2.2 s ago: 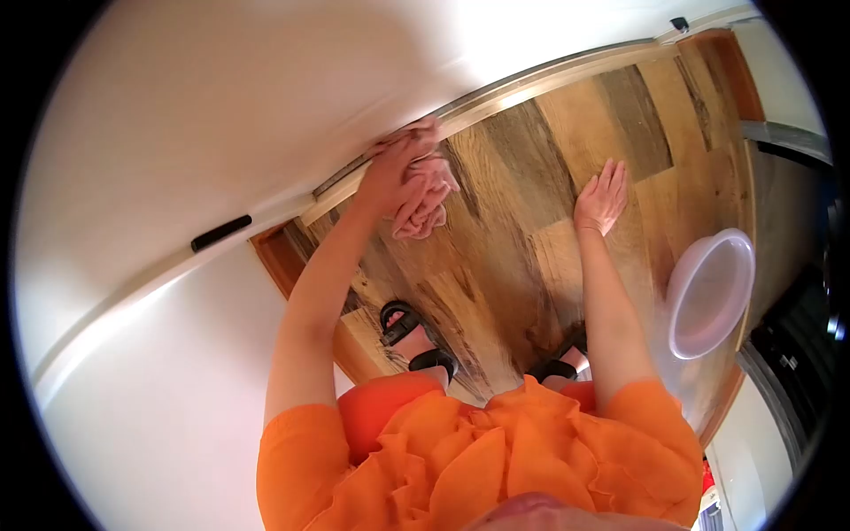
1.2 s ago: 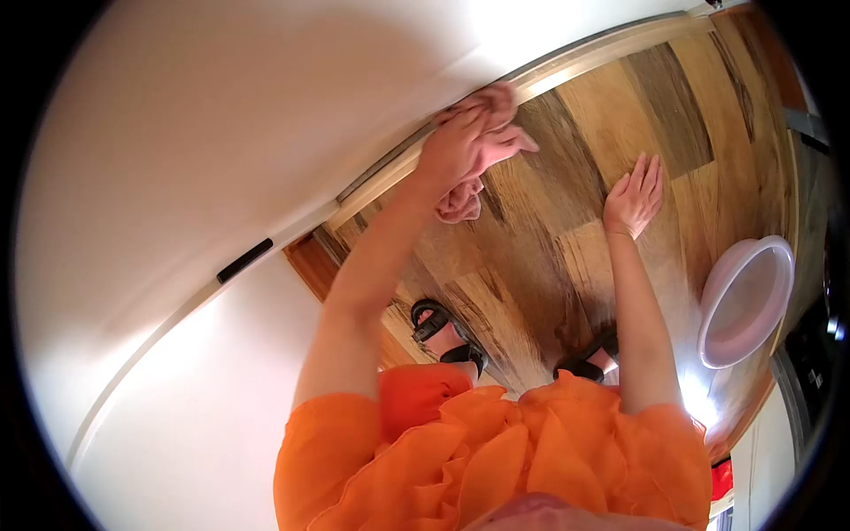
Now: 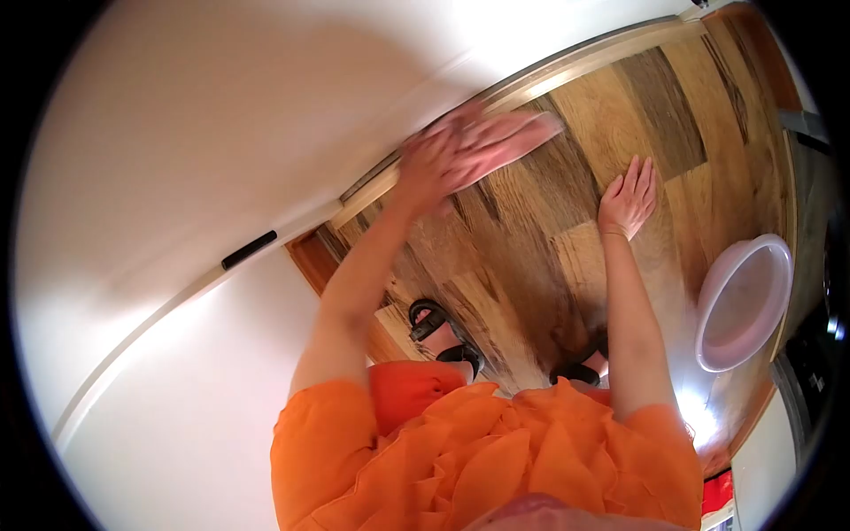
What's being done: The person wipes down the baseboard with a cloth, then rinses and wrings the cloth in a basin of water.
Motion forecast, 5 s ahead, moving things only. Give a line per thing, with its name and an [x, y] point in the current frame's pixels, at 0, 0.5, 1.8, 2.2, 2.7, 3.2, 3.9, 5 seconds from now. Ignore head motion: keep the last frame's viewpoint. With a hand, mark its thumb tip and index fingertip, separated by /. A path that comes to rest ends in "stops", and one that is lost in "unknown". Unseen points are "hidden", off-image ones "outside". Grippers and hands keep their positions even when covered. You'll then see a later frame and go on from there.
pink cloth: [485, 146] [505, 128] [479, 142] [491, 137] [510, 127] [399, 188] [419, 177] [439, 178]
left hand: [459, 171]/[460, 134] [519, 138]/[515, 103] [499, 146]/[502, 123] [506, 133]/[517, 117] [533, 116]/[545, 99] [445, 186]/[442, 162] [489, 134]/[488, 121] [486, 141]/[485, 134]

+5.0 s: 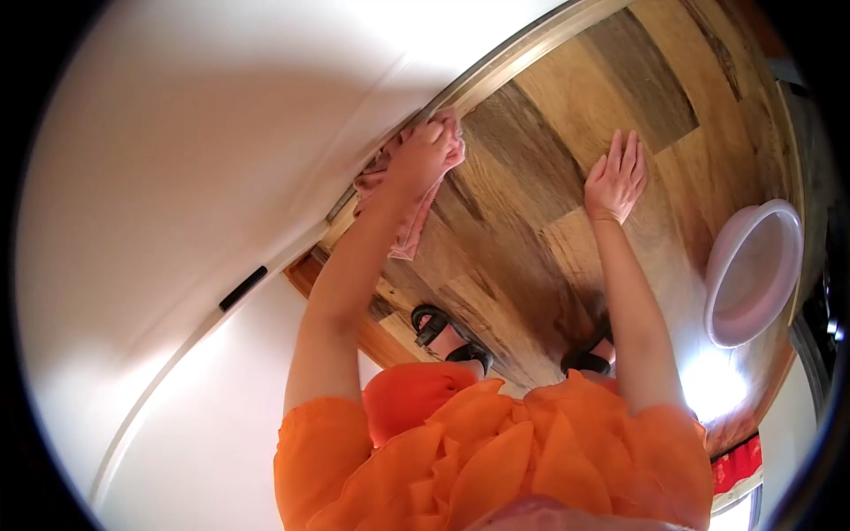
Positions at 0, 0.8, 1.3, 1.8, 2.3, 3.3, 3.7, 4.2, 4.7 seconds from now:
pink cloth: [412, 189] [390, 234] [454, 322] [498, 177] [509, 148] [505, 119] [458, 145] [494, 111] [608, 38]
left hand: [454, 143]/[453, 135] [365, 225]/[368, 206] [435, 317]/[435, 300] [388, 190]/[373, 181] [455, 172]/[442, 159] [496, 95]/[497, 71] [394, 189]/[392, 162] [433, 162]/[431, 129] [600, 52]/[594, 9]
right hand: [605, 154]/[619, 128] [602, 159]/[619, 130] [558, 297]/[549, 228] [536, 194]/[528, 181] [545, 131]/[553, 122] [514, 73]/[507, 56] [411, 175]/[406, 162] [443, 147]/[442, 132] [605, 32]/[607, 16]

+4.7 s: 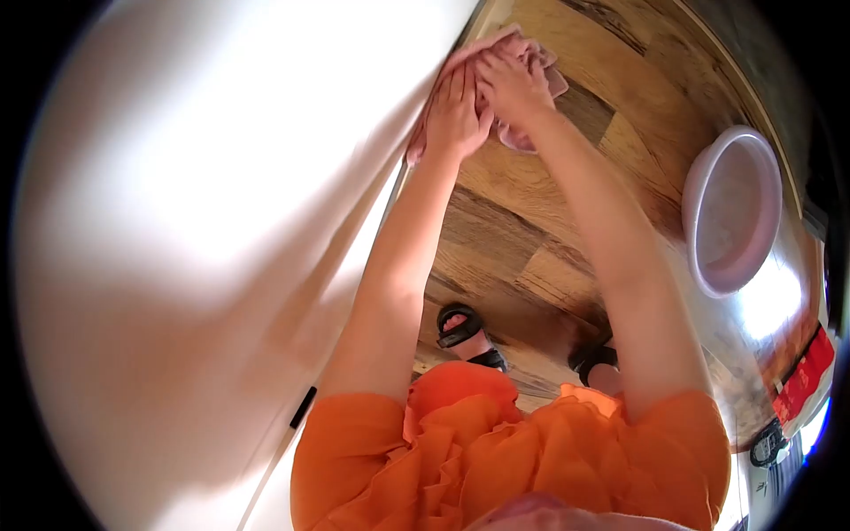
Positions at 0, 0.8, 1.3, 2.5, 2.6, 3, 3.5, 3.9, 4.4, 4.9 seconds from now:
pink cloth: [491, 86] [509, 77] [438, 189] [449, 185] [451, 183] [455, 180] [455, 180] [462, 167] [467, 158] [469, 155]
left hand: [490, 105]/[465, 65] [509, 82]/[501, 50] [425, 242]/[417, 215] [461, 123]/[454, 100] [457, 122]/[455, 101] [456, 121]/[452, 103] [457, 121]/[454, 101] [462, 107]/[457, 87] stops
right hand: [485, 83]/[482, 62] [617, 141]/[621, 115] stops

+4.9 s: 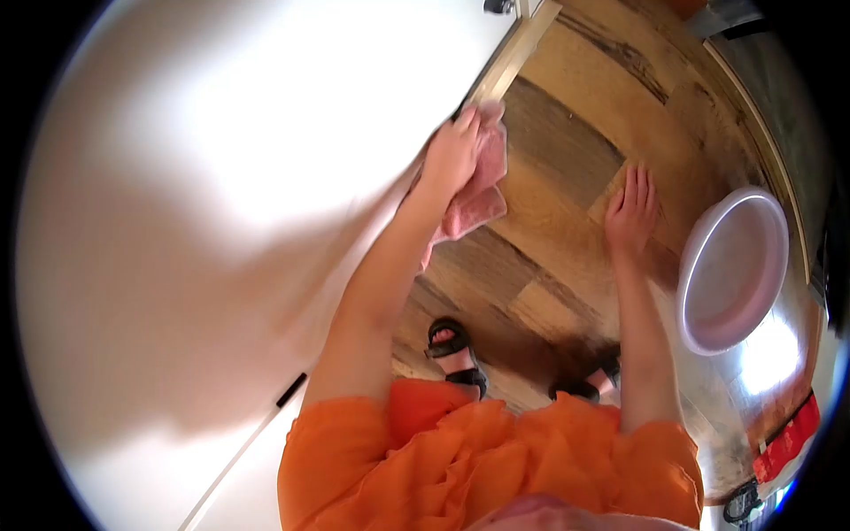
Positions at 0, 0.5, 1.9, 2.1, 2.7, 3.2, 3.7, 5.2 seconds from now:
pink cloth: [475, 186] [476, 184] [457, 219] [471, 204] [461, 212] [465, 211] [494, 160] [439, 231]
left hand: [478, 137]/[475, 116] [480, 138]/[477, 122] [444, 196]/[443, 172] [471, 152]/[469, 134] [454, 174]/[455, 153] [460, 167]/[460, 146] [500, 110]/[495, 90] [458, 174]/[453, 154]
right hand: [624, 191]/[631, 166] [624, 192]/[631, 167] [625, 191]/[633, 167] [625, 191]/[632, 165] [623, 192]/[631, 167] [625, 190]/[633, 165] [625, 190]/[632, 165] [483, 284]/[477, 260]

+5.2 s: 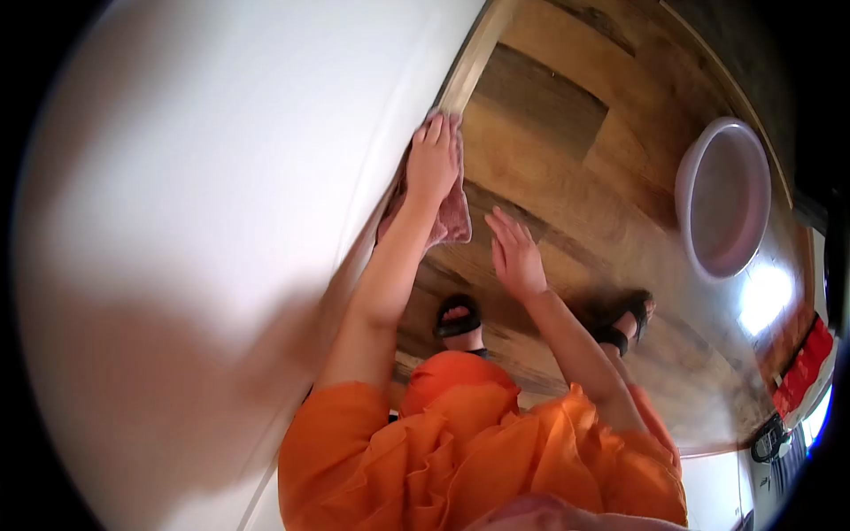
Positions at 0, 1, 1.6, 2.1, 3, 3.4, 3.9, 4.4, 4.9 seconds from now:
pink cloth: [444, 199] [425, 214] [438, 207] [445, 198] [464, 167] [454, 174] [476, 143] [478, 125] [435, 238]
left hand: [455, 139]/[447, 120] [436, 174]/[435, 153] [445, 157]/[443, 136] [449, 159]/[444, 130] [465, 115]/[462, 86] [461, 116]/[461, 81] [479, 96]/[475, 63] [485, 77]/[476, 45] [430, 200]/[428, 174]
right hand: [499, 243]/[490, 219] [434, 172]/[425, 150] [447, 161]/[435, 135] [445, 145]/[442, 125] [471, 100]/[466, 81] [464, 109]/[460, 85] [482, 74]/[480, 53] [481, 59]/[476, 40] [433, 177]/[425, 157]

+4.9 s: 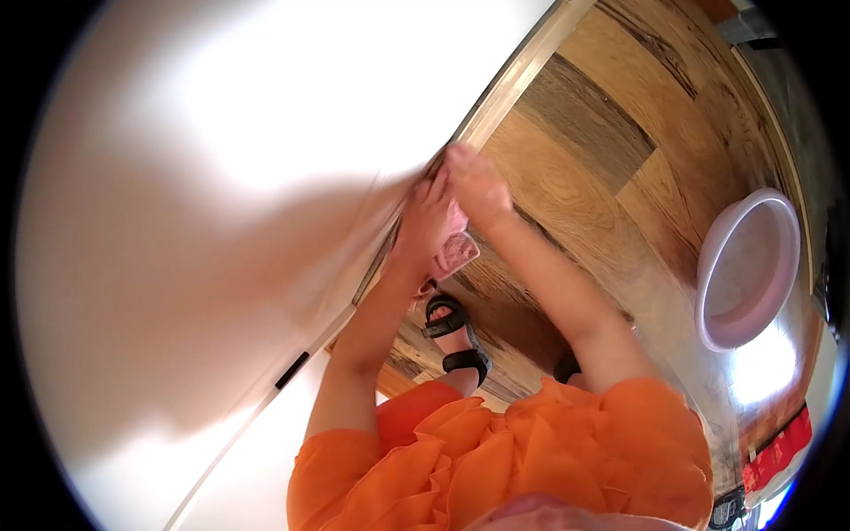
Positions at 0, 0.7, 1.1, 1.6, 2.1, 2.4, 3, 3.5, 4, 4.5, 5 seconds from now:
pink cloth: [449, 239] [454, 223] [453, 227] [456, 217] [457, 217] [473, 202] [491, 175] [454, 231] [452, 234] [458, 218] [475, 197]
left hand: [452, 200]/[454, 173] [457, 183]/[455, 158] [455, 192]/[454, 167] [460, 175]/[461, 154] [456, 181]/[457, 154] [483, 147]/[486, 118] [511, 107]/[513, 83] [463, 188]/[464, 162] [465, 179]/[466, 155] [462, 179]/[462, 158] [501, 131]/[502, 110]
right hand: [460, 178]/[455, 154] [468, 177]/[456, 151] [463, 182]/[452, 157] [466, 170]/[456, 146] [466, 175]/[454, 151] [495, 132]/[488, 109] [518, 94]/[514, 67] [467, 167]/[461, 136] [465, 173]/[463, 150] [474, 168]/[463, 148] [506, 117]/[502, 89]

